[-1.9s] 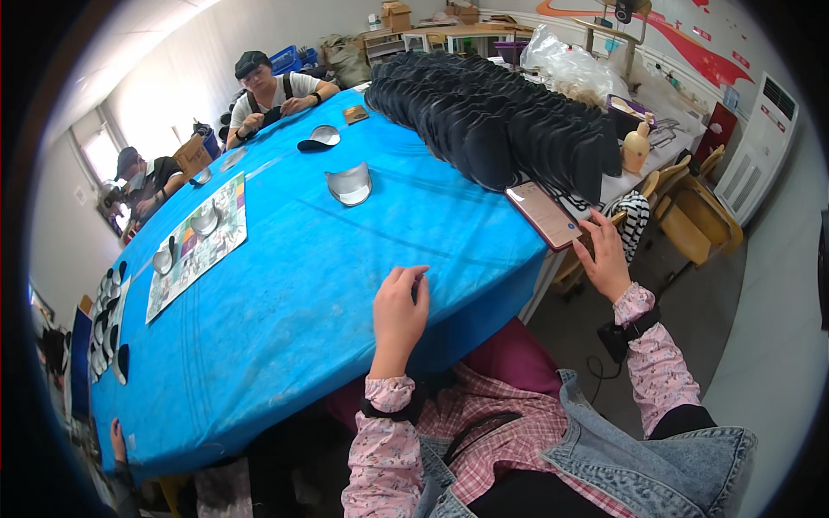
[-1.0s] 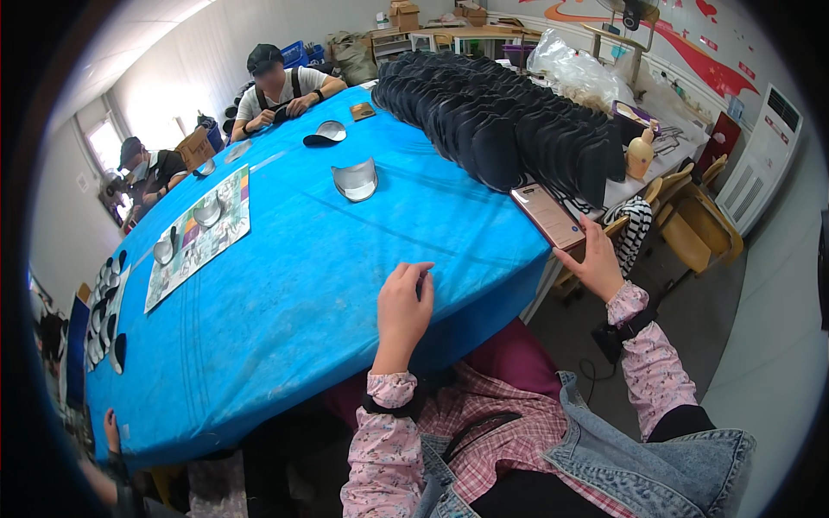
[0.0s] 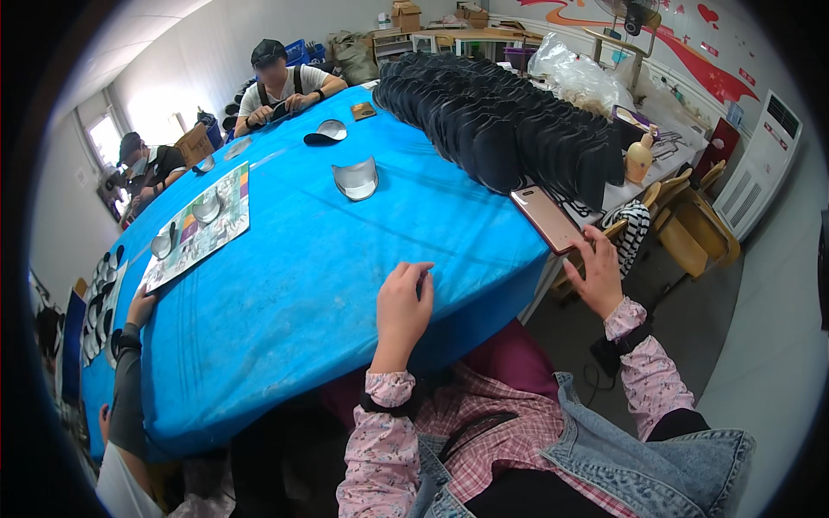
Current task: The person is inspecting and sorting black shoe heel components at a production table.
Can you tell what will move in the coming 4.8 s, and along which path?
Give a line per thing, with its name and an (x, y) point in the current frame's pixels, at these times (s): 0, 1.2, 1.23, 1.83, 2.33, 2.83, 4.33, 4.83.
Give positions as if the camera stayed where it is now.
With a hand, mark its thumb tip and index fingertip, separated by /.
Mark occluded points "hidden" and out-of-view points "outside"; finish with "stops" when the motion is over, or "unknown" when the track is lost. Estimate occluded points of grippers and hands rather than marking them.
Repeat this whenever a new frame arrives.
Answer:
right hand: (570, 259)/(580, 233) (664, 157)/(680, 155) (661, 158)/(673, 155) (652, 149)/(641, 163) (681, 142)/(674, 141) (581, 155)/(557, 148) (377, 239)/(377, 234) (377, 224)/(366, 221)

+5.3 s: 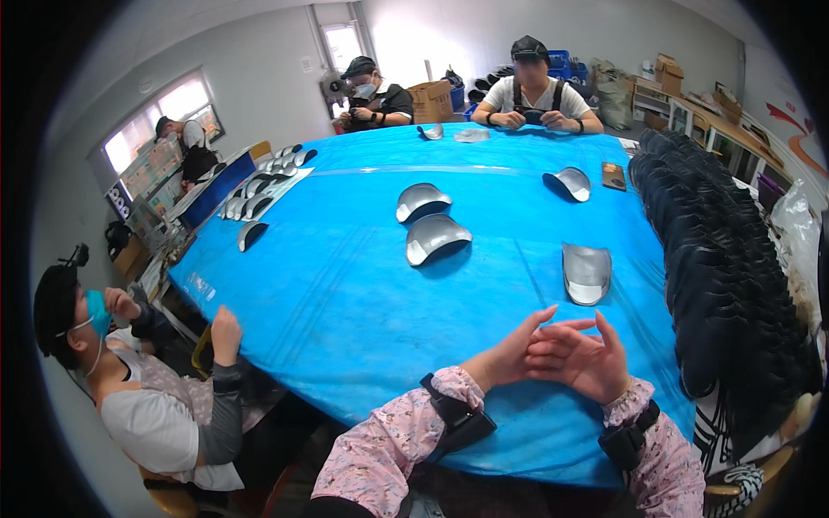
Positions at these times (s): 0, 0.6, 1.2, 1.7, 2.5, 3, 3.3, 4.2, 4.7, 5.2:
left hand: (554, 307)/(588, 326) (565, 337)/(583, 349) (563, 322)/(560, 357) (563, 320)/(564, 357) (554, 322)/(567, 356) (562, 324)/(580, 349) (561, 322)/(579, 349) (562, 319)/(573, 354) (557, 324)/(563, 352) (557, 318)/(543, 356)
right hand: (600, 307)/(541, 325) (570, 333)/(541, 363) (581, 315)/(542, 362) stops

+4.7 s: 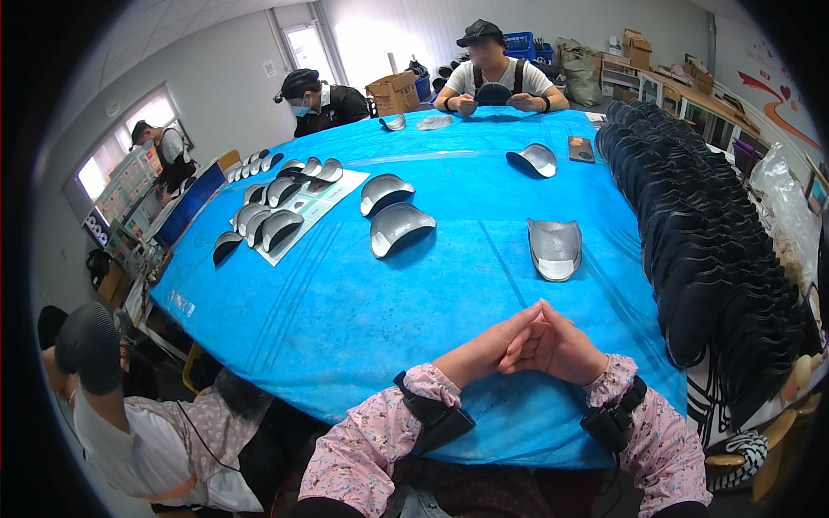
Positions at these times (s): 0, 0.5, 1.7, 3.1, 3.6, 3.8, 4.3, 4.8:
left hand: (530, 304)/(540, 332) (530, 298)/(518, 338) (531, 298)/(523, 341) (526, 312)/(555, 312) (535, 294)/(564, 304) (538, 296)/(565, 310) (543, 299)/(569, 313) (547, 301)/(572, 314)
right hand: (548, 297)/(513, 348) (548, 296)/(512, 349) (548, 296)/(515, 348) (537, 300)/(514, 327) (596, 193)/(593, 163) (590, 188)/(587, 158) (540, 190)/(539, 192) (551, 162)/(521, 186)

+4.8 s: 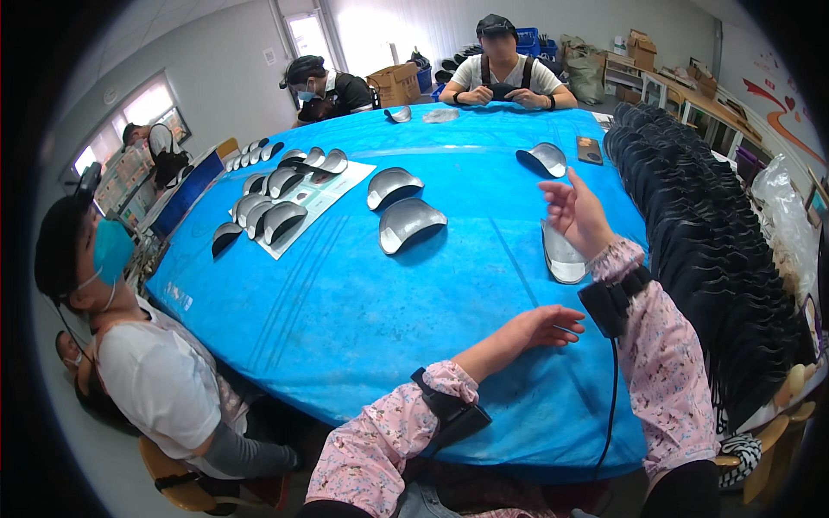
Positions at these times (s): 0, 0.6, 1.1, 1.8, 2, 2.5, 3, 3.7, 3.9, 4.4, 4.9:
left hand: (556, 303)/(579, 315) (550, 308)/(569, 324) (558, 305)/(577, 316) (557, 307)/(576, 317) (554, 310)/(572, 317) (558, 313)/(575, 318) (558, 315)/(572, 318) (557, 317)/(572, 318) (556, 315)/(571, 317) (558, 315)/(573, 319) (545, 325)/(566, 314)
right hand: (565, 165)/(534, 188) (545, 228)/(501, 268) (594, 213)/(578, 232) (590, 216)/(576, 238) (575, 190)/(567, 179) (588, 182)/(589, 167) (552, 273)/(543, 248) (623, 439)/(564, 461) (631, 287)/(548, 305) (648, 225)/(599, 225) (496, 341)/(495, 328)

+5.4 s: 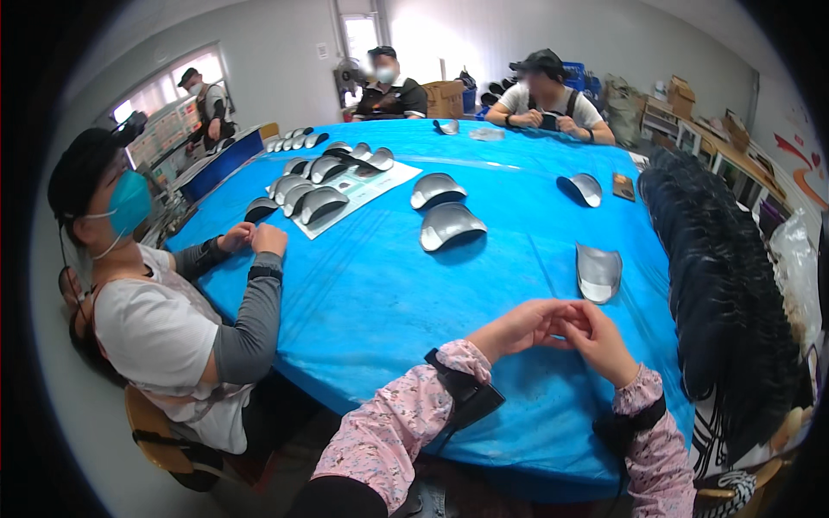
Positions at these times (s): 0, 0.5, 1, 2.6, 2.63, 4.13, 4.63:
left hand: (568, 299)/(585, 313) (574, 311)/(583, 313) (573, 307)/(573, 309) (564, 305)/(566, 313) (567, 307)/(568, 312) (572, 301)/(585, 312) (549, 280)/(551, 277)
right hand: (566, 320)/(565, 307) (574, 315)/(567, 318) (578, 311)/(567, 315) (577, 313)/(559, 323) (577, 312)/(561, 324) (572, 326)/(566, 303) (604, 301)/(623, 280)

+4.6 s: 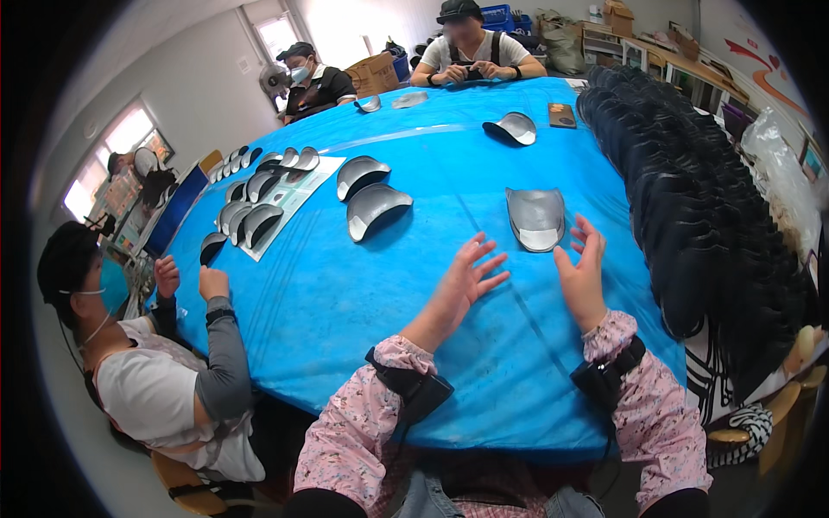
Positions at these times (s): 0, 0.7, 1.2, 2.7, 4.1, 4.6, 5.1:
curved black and silver heel component: (536, 219) (554, 233) (515, 278) (575, 224) (595, 225) stops
curved black and silver heel component: (378, 212) (378, 212) (378, 212) (431, 217) (512, 264) (533, 235) (543, 223)
left hand: (479, 243)/(490, 235) (505, 237)/(512, 232) (505, 312)/(486, 230) (438, 239)/(404, 208) (450, 244)/(446, 218) (365, 207)/(365, 193) (359, 197)/(364, 184)
right hand: (555, 247)/(573, 219) (534, 251)/(588, 215) (522, 313)/(533, 232) (557, 246)/(600, 185) (532, 287)/(543, 220) (499, 318)/(507, 262) (505, 290)/(520, 238)

